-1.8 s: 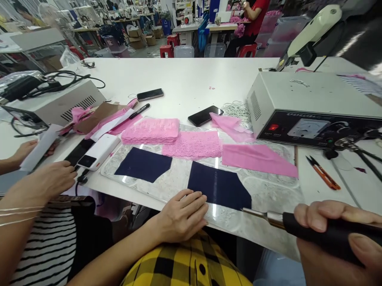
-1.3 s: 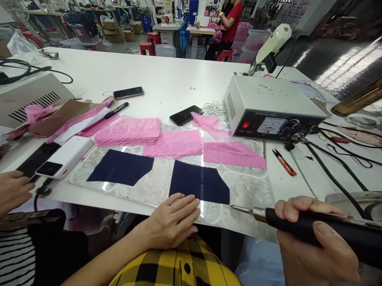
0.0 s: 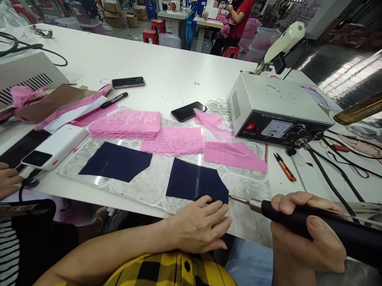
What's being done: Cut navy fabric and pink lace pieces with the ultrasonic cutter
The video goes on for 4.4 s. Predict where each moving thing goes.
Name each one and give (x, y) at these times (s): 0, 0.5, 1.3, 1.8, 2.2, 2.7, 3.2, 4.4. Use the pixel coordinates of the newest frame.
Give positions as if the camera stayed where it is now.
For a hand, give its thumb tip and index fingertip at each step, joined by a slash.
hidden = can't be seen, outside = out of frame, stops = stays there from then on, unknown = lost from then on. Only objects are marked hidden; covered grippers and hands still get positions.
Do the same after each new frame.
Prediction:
black ultrasonic cutter handpiece: (304, 221) (303, 222) (302, 221) (292, 228) (281, 224) (293, 228) (295, 231) (255, 219)
left hand: (231, 248)/(229, 220) (230, 247)/(230, 220) (231, 248)/(231, 220) (192, 222)/(196, 205) (186, 218)/(190, 203) (184, 217)/(187, 203) (181, 215)/(185, 201) (170, 214)/(173, 201)
right hand: (307, 217)/(312, 211) (308, 219)/(311, 212) (297, 214)/(303, 210) (299, 228)/(301, 220) (288, 225)/(288, 215) (302, 231)/(306, 223) (305, 233)/(311, 229) (260, 216)/(266, 209)

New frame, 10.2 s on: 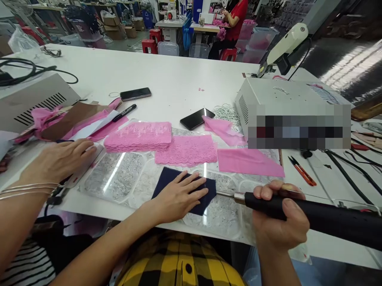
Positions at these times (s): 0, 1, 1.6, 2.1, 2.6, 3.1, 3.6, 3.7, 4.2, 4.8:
black ultrasonic cutter handpiece: (295, 211) (308, 221) (305, 224) (303, 222) (310, 223) (303, 221) (304, 222) (301, 220) (299, 235) (299, 235)
left hand: (199, 201)/(208, 191) (214, 183)/(213, 181) (211, 193)/(214, 190) (211, 192)/(213, 191) (210, 193)/(214, 192) (210, 192)/(214, 192) (209, 194)/(213, 189) stops
right hand: (284, 202)/(288, 193) (306, 216)/(311, 207) (287, 212)/(288, 200) (288, 213)/(293, 203) (287, 211)/(290, 200) (287, 211)/(292, 201) (316, 220)/(308, 203) (304, 222)/(293, 208) (228, 203)/(212, 192) (229, 204)/(216, 192)

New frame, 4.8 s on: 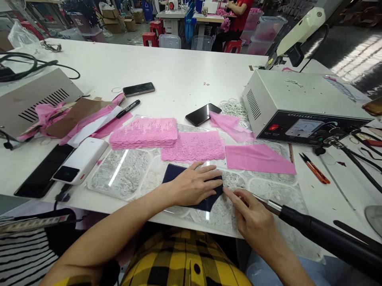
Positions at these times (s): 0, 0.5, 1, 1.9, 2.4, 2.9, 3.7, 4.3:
black ultrasonic cutter handpiece: (316, 234) (316, 234) (306, 222) (285, 198) (287, 192) (279, 186) (276, 184) (275, 184)
left hand: (215, 192)/(221, 184) (211, 189)/(215, 184) (211, 198)/(219, 188) (208, 196)/(213, 187) stops
right hand: (239, 201)/(225, 189) (284, 247)/(282, 237) unknown

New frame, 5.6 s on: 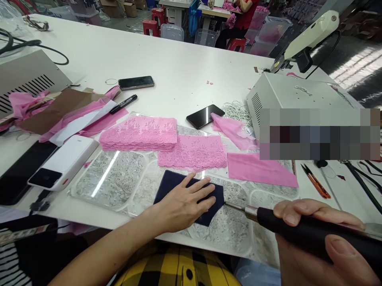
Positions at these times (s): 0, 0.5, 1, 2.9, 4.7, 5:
black ultrasonic cutter handpiece: (301, 231) (292, 223) (283, 216) hidden hidden hidden
left hand: (207, 209)/(215, 200) (209, 211)/(215, 201) (170, 190)/(180, 182) (158, 194)/(168, 188) (164, 198)/(171, 186) (164, 198)/(171, 186)

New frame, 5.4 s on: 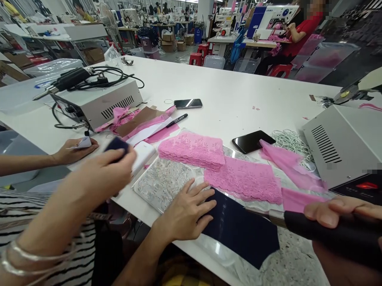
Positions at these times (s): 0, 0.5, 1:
left hand: (212, 217)/(218, 205) (215, 213)/(223, 206) (227, 225)/(235, 218)

